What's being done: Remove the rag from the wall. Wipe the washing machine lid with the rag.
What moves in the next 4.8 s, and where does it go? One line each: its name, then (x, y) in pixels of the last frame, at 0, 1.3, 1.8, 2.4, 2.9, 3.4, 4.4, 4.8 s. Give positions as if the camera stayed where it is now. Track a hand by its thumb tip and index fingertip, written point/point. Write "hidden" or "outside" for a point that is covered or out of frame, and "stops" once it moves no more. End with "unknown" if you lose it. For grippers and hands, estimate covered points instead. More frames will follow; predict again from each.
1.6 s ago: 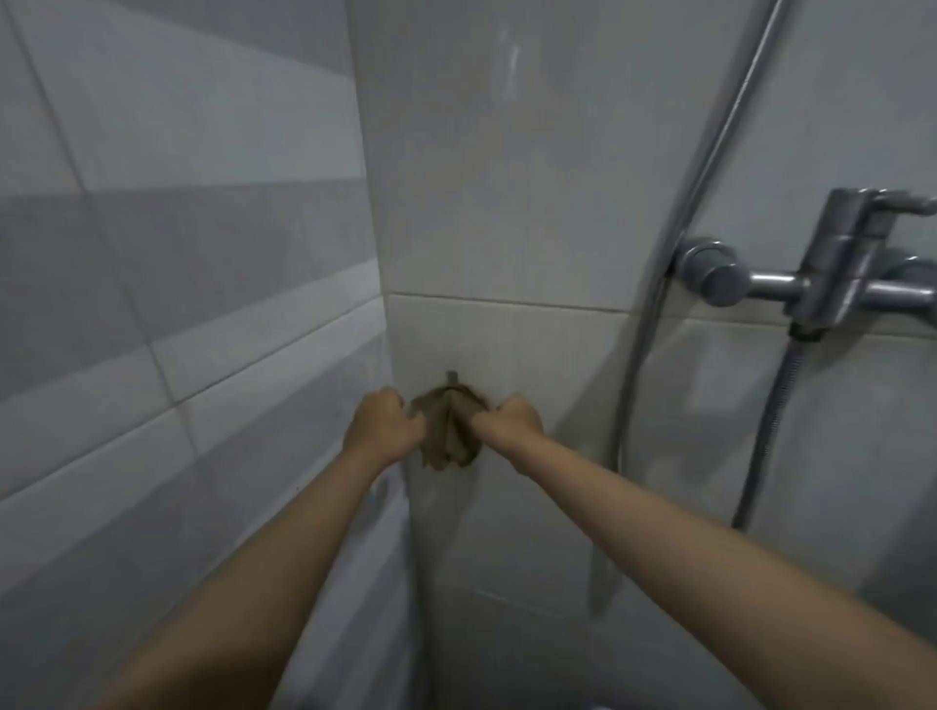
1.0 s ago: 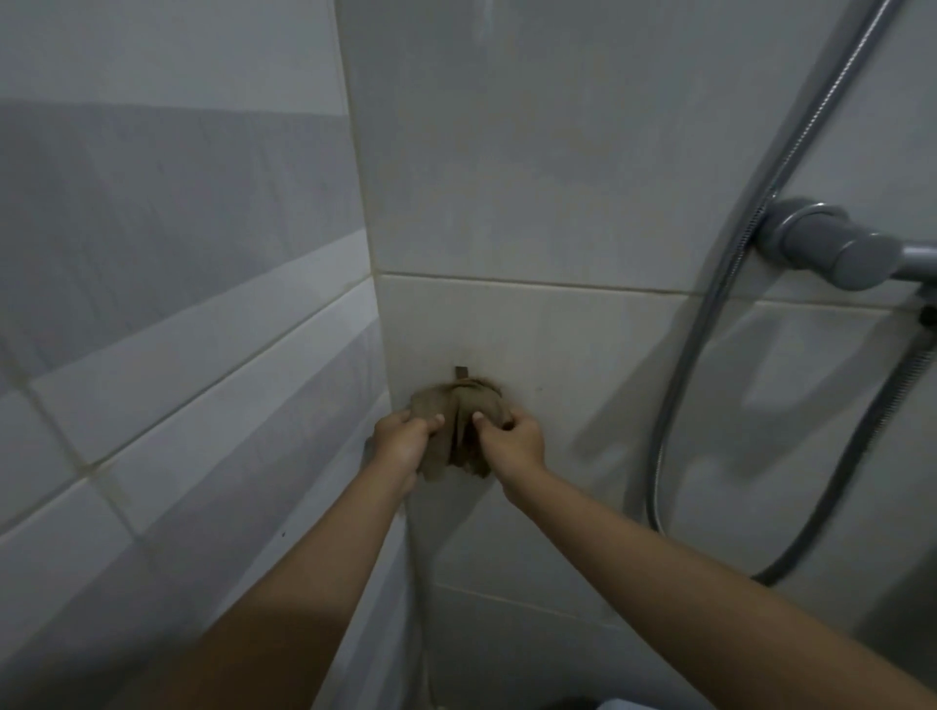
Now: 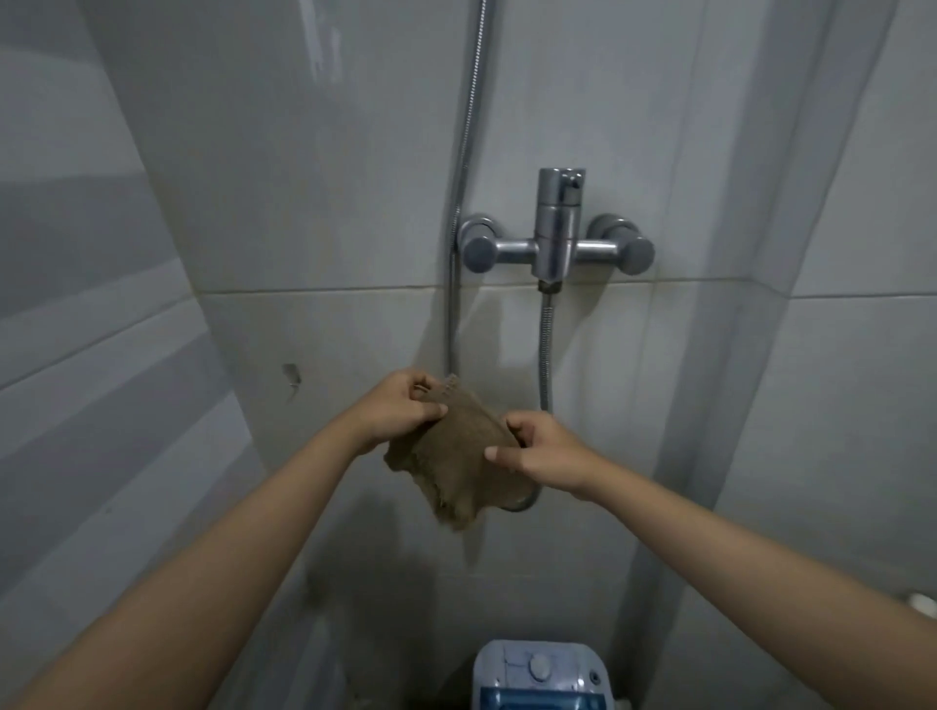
brown rag: (455, 457) (540, 610) (527, 648) (534, 693) (494, 651) outside outside outside
left hand: (448, 404)/(448, 397) (534, 597)/(537, 606) (511, 603)/(539, 638) outside/(486, 702) outside outside outside outside
right hand: (483, 450)/(492, 451) (549, 592)/(552, 581) (521, 662)/(522, 623) (540, 694)/(544, 688) (506, 662)/(498, 642) outside/(475, 705) outside outside

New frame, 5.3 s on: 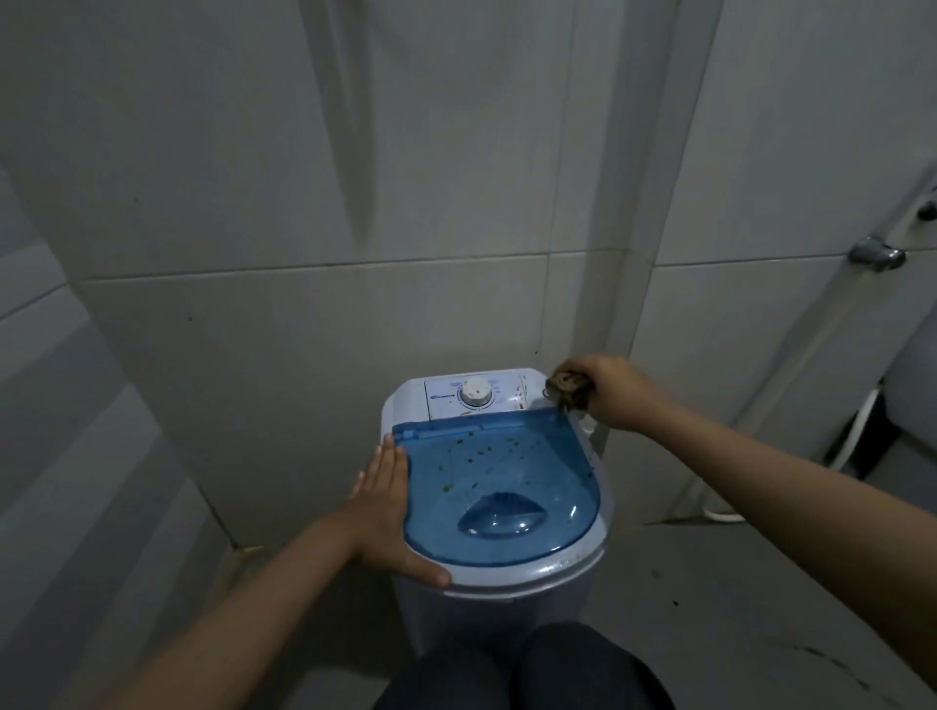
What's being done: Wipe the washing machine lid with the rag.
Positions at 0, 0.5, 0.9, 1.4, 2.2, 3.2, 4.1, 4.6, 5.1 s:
brown rag: (570, 388) (543, 385) (576, 431) (588, 509) (469, 443) (443, 382) (480, 417) (472, 396) (438, 425)
right hand: (586, 402)/(556, 380) (548, 399)/(532, 367) (587, 447)/(562, 414) (610, 536)/(582, 490) (487, 451)/(470, 445) (459, 380)/(429, 370) (504, 412)/(466, 406) (502, 406)/(467, 382) (456, 421)/(430, 406)

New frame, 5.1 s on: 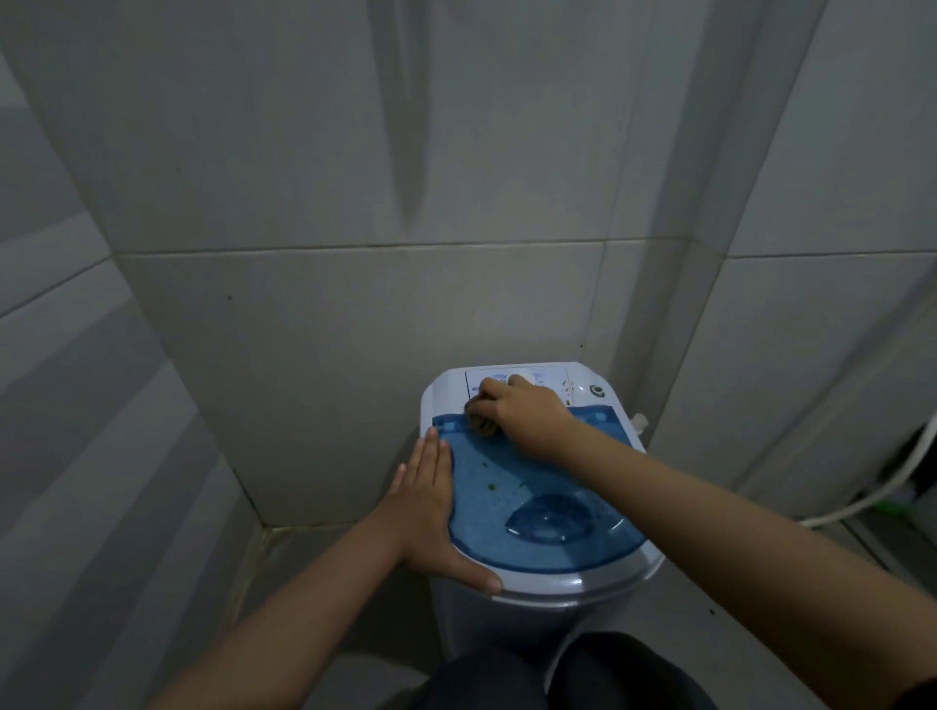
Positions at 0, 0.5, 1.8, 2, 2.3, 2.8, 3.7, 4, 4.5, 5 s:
brown rag: (482, 419) (561, 386) (559, 370) (579, 373) (607, 415) (612, 517) (566, 472) (573, 505) (524, 440) (515, 457)
right hand: (500, 416)/(473, 398) (585, 390)/(546, 374) (574, 380)/(561, 366) (588, 388)/(575, 363) (626, 424)/(605, 397) (629, 538)/(607, 500) (587, 482)/(566, 452) (602, 523)/(560, 491) (552, 444)/(527, 419) (538, 456)/(499, 436)

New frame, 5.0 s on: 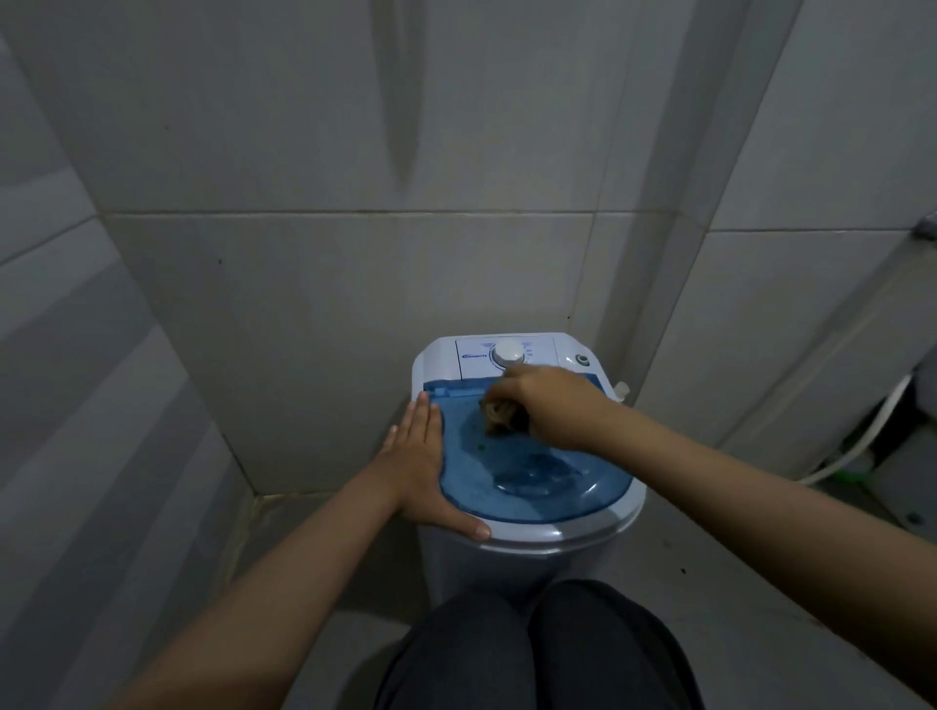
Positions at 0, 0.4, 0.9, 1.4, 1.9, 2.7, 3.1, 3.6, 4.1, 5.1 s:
brown rag: (504, 417) (466, 402) (494, 426) (454, 414) (491, 500) (479, 404) (460, 436) (512, 511) (546, 458) (530, 500)
right hand: (526, 416)/(489, 398) (487, 395)/(468, 380) (513, 422)/(482, 407) (466, 407)/(441, 388) (505, 506)/(463, 488) (500, 405)/(479, 396) (484, 442)/(442, 414) (532, 511)/(483, 496) (565, 459)/(518, 445) (556, 498)/(500, 487)

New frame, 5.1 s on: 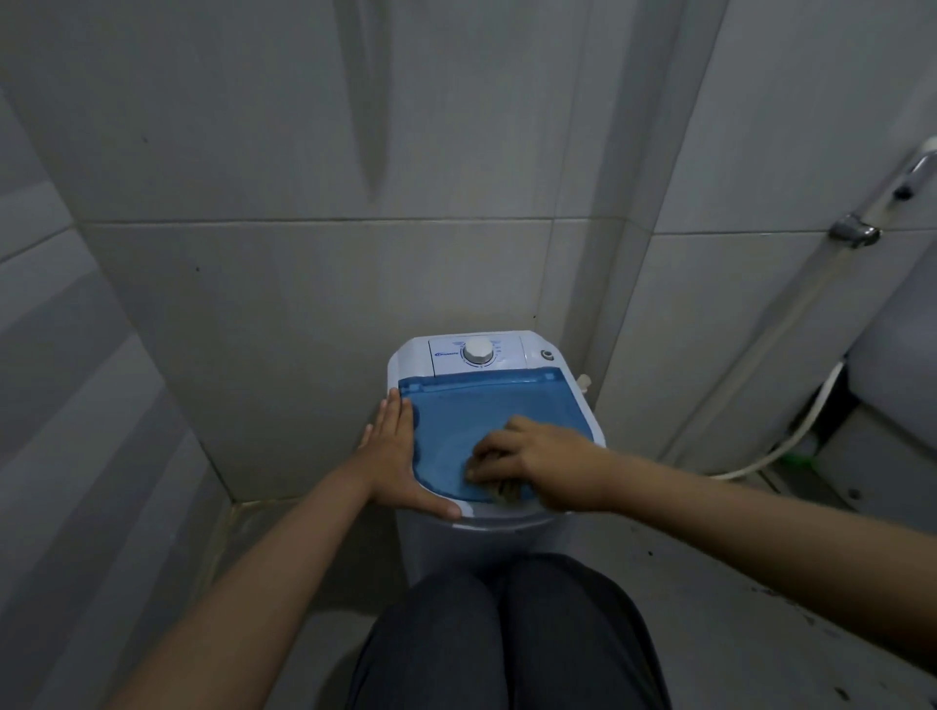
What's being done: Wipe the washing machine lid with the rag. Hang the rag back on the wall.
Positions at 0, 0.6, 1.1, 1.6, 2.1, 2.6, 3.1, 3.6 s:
brown rag: (499, 480) (560, 446) (504, 350) (504, 199) outside outside outside outside
left hand: (463, 512)/(408, 395) (463, 512)/(410, 394) (495, 353)/(489, 327) (483, 194)/(480, 176) outside outside outside outside
right hand: (522, 478)/(471, 470) (578, 439)/(527, 437) (514, 348)/(502, 331) (530, 177)/(502, 181) outside outside outside outside

